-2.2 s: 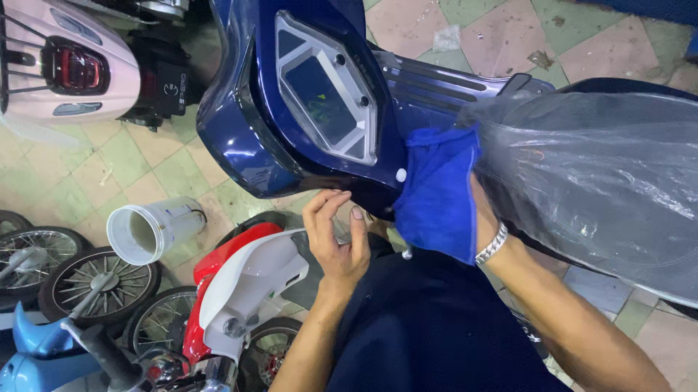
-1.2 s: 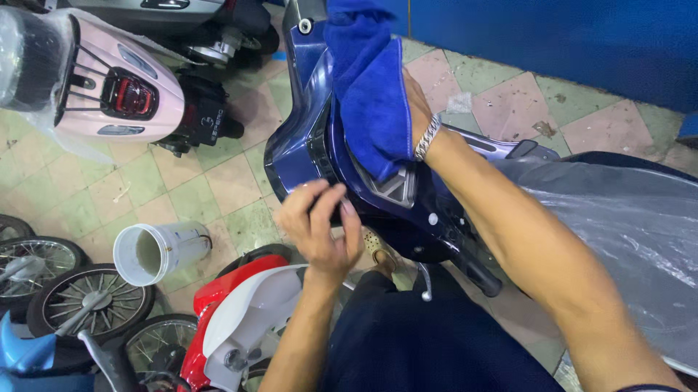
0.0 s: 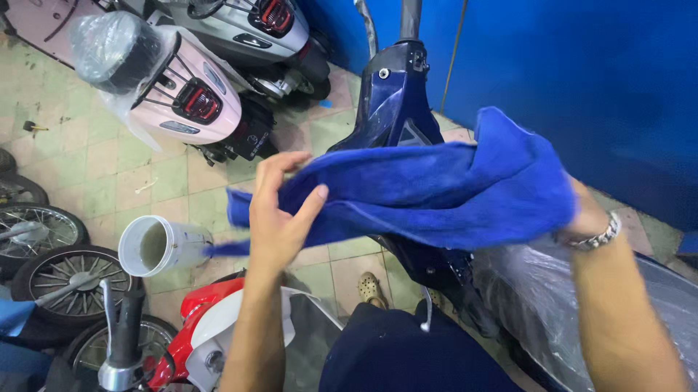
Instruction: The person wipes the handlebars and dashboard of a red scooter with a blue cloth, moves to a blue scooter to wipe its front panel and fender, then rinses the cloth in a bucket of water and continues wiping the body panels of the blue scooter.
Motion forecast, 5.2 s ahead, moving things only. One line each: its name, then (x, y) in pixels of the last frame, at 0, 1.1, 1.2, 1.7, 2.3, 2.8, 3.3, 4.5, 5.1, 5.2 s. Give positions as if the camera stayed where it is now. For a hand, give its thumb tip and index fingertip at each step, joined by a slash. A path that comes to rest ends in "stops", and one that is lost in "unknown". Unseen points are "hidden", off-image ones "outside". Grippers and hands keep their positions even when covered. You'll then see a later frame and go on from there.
blue cloth: (420, 194) (369, 145) (376, 129) (380, 108) (374, 89) (366, 139) (400, 151) (361, 201) (343, 169) (361, 146)
left hand: (331, 199)/(313, 167) (390, 90)/(396, 59) (389, 61)/(396, 36) (356, 115)/(354, 121) (359, 66)/(366, 35) (317, 148)/(331, 137) (389, 87)/(416, 101) (329, 224)/(351, 229) (382, 134)/(398, 140) (406, 103)/(425, 105)
right hand: (590, 133)/(592, 114) (401, 82)/(421, 51) (396, 56)/(422, 24) (352, 82)/(360, 43) (362, 92)/(399, 75) (306, 159)/(332, 130) (337, 96)/(359, 63) (347, 194)/(368, 202) (360, 121)/(376, 131) (376, 116)/(383, 130)

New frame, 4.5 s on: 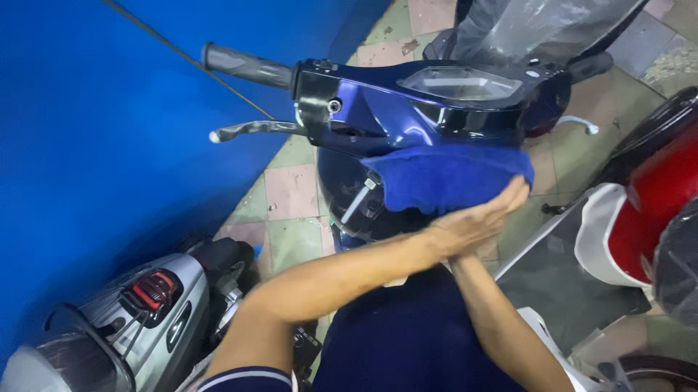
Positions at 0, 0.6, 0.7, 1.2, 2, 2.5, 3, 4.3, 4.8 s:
blue cloth: (453, 177) (403, 201) (371, 180) (364, 212) (371, 195) (360, 203) (345, 222) (341, 234) (338, 253)
left hand: (490, 214)/(505, 183) (357, 156)/(364, 141) (328, 123)/(332, 106) (346, 188)/(330, 155) (375, 158)/(371, 142) (346, 182)/(337, 149) (330, 203)/(320, 178) (336, 241)/(335, 227) (336, 249)/(336, 230)
right hand: (434, 199)/(446, 175) (350, 172)/(367, 152) (340, 157)/(354, 154) (378, 232)/(392, 219) (428, 191)/(468, 195) (392, 211)/(426, 214) (372, 231)/(391, 231) (339, 235)/(346, 227) (331, 260)/(341, 257)

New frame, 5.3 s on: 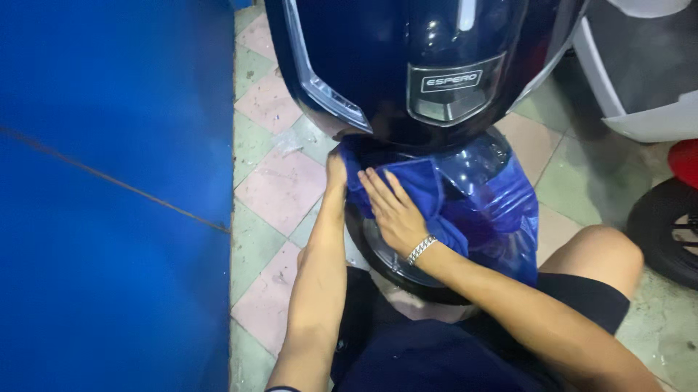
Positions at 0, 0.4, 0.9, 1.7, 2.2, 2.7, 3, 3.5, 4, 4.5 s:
blue cloth: (406, 196) (434, 203) (441, 200) (419, 238) (427, 223) (420, 218) (398, 200) (429, 233) (437, 207) (435, 229)
left hand: (352, 149)/(352, 151) (397, 178)/(372, 150) (521, 147)/(498, 138) (454, 254)/(456, 220) (379, 229)/(343, 225) (451, 188)/(422, 155) (464, 157)/(457, 137) (427, 267)/(430, 243) (420, 260)/(413, 246) (443, 272)/(428, 250)
right hand: (373, 206)/(365, 180) (453, 217)/(443, 194) (516, 193)/(519, 176) (476, 259)/(483, 268) (474, 218)/(468, 202) (425, 169)/(431, 157) (436, 185)/(426, 175) (431, 247)/(421, 234) (408, 214)/(431, 198) (427, 251)/(426, 244)

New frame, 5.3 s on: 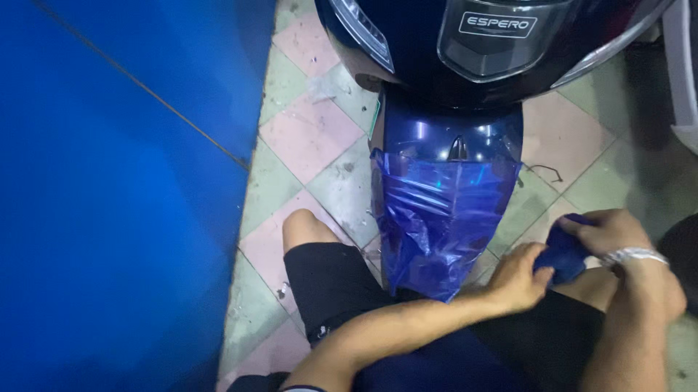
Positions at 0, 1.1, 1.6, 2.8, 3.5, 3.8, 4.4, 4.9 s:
blue cloth: (565, 250) (432, 215) (408, 185) (386, 228) (378, 127) (400, 185) (307, 202) (430, 137)
left hand: (551, 270)/(546, 250) (363, 195)/(351, 187) (427, 191)/(410, 176) (382, 215)/(377, 201) (403, 161)/(401, 147) (420, 206)/(419, 191) (343, 218)/(332, 205) (459, 138)/(439, 107)
right hand: (564, 224)/(578, 229) (405, 233)/(414, 222) (452, 212)/(453, 217) (418, 225)/(416, 227) (570, 157)/(560, 164) (542, 186)/(534, 192) (419, 230)/(440, 211) (580, 159)/(517, 158)

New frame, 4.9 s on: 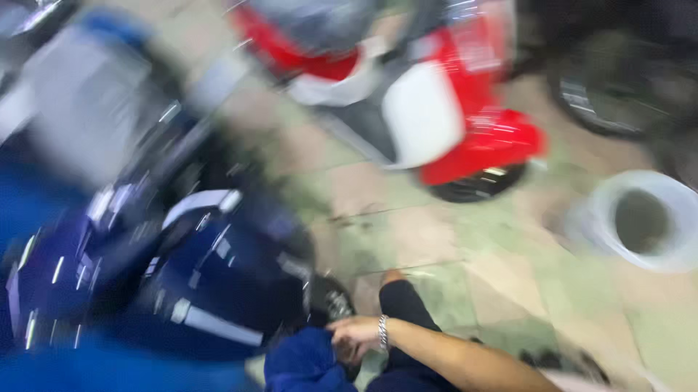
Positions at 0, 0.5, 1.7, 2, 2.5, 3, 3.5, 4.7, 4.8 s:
blue cloth: (305, 362) hidden outside outside (615, 237) (627, 233) outside outside outside
left hand: (313, 345)/(299, 334) (515, 253)/(510, 226) outside outside (590, 232)/(597, 229) (621, 217)/(624, 217) outside outside outside
right hand: (338, 337)/(333, 324) (483, 278)/(490, 255) outside outside (621, 247)/(623, 242) (631, 255)/(631, 246) outside outside outside

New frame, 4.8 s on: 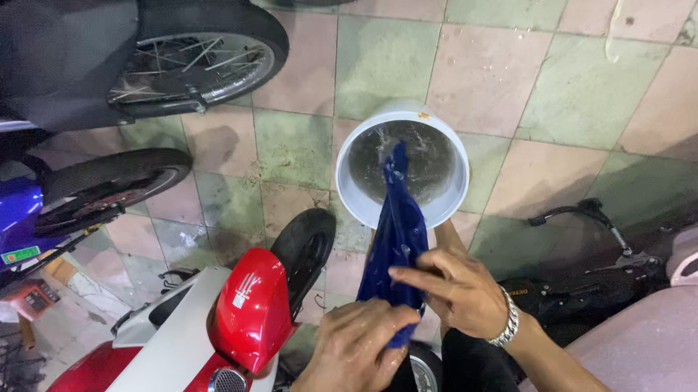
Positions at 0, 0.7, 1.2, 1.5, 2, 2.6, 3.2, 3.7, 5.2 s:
blue cloth: (396, 245) (385, 166) (408, 176) (390, 232) (394, 182) (394, 168) (405, 201) (405, 198) (401, 193)
left hand: (401, 334)/(404, 311) (414, 180)/(408, 175) (414, 195)/(407, 199) (392, 298)/(385, 287) (384, 222)/(381, 216) (392, 204)/(396, 195) (386, 159)/(409, 170) (393, 164)/(404, 166) (385, 162)/(380, 156)
right hand: (426, 288)/(403, 265) (408, 209)/(412, 188) (417, 208)/(419, 172) (379, 206)/(380, 204) (413, 179)/(420, 164) (394, 174)/(382, 183) (393, 232)/(389, 239) (400, 229)/(399, 234) (420, 187)/(394, 209)

